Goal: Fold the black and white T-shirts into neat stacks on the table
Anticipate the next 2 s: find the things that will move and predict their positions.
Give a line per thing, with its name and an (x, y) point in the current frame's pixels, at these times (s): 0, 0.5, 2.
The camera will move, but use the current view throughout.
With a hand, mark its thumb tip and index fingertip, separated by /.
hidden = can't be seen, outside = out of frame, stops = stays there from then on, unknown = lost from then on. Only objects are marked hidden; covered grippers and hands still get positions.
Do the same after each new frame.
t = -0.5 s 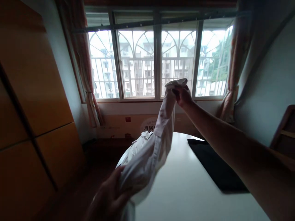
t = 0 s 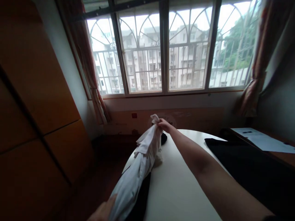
black T-shirt with pink print: (254, 172) (254, 172) (201, 204)
right hand: (156, 119)/(155, 114) (154, 135)/(153, 126) unknown

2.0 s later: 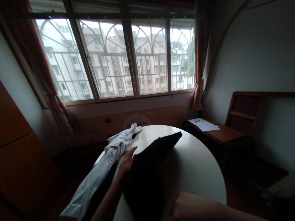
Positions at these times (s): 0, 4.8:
black T-shirt with pink print: (147, 169) (162, 170)
right hand: outside (182, 142)/(170, 135)

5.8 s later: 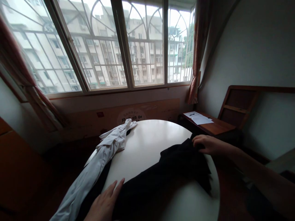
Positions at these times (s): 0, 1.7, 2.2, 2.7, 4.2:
black T-shirt with pink print: (161, 178) (152, 180) (93, 149) (101, 160) (107, 147)
left hand: outside/(122, 183) (118, 217)/(130, 190) (73, 189)/(81, 164) (86, 193)/(86, 175) (144, 161)/(146, 157)
right hand: (199, 152)/(188, 146) (184, 162)/(175, 157) (122, 113)/(120, 110) (123, 132)/(114, 127) (172, 149)/(170, 144)

